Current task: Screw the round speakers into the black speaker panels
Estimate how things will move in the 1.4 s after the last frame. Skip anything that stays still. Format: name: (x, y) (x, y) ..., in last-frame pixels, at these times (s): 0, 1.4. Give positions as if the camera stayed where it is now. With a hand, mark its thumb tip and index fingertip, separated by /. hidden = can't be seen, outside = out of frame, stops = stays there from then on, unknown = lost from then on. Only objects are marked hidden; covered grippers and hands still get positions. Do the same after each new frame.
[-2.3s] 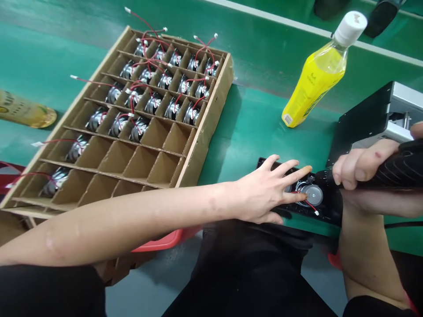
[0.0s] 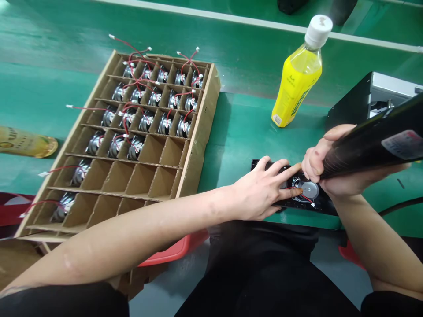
black electric screwdriver: (373, 144) outside
left hand: (282, 208)/(303, 191) (273, 204)/(291, 187)

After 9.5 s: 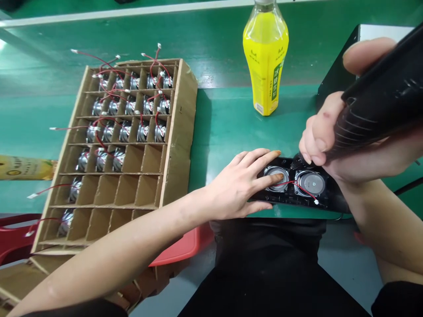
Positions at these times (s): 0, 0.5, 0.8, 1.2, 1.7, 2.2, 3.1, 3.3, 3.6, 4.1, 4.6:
black electric screwdriver: hidden hidden hidden (382, 77) hidden hidden hidden hidden hidden (323, 116) (307, 108)
left hand: (275, 208)/(280, 176) (275, 209)/(280, 176) (274, 207)/(280, 176) (273, 204)/(281, 176) (265, 205)/(277, 176) (277, 208)/(289, 183) (268, 200)/(291, 182) (267, 196)/(291, 180) stops

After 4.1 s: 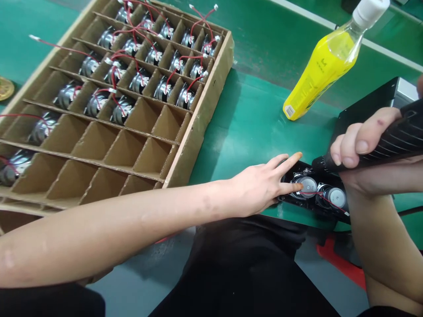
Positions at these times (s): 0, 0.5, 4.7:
black electric screwdriver: (385, 144) (397, 135) hidden
left hand: (275, 197)/(303, 185) (275, 198)/(302, 186) (291, 173)/(289, 173)

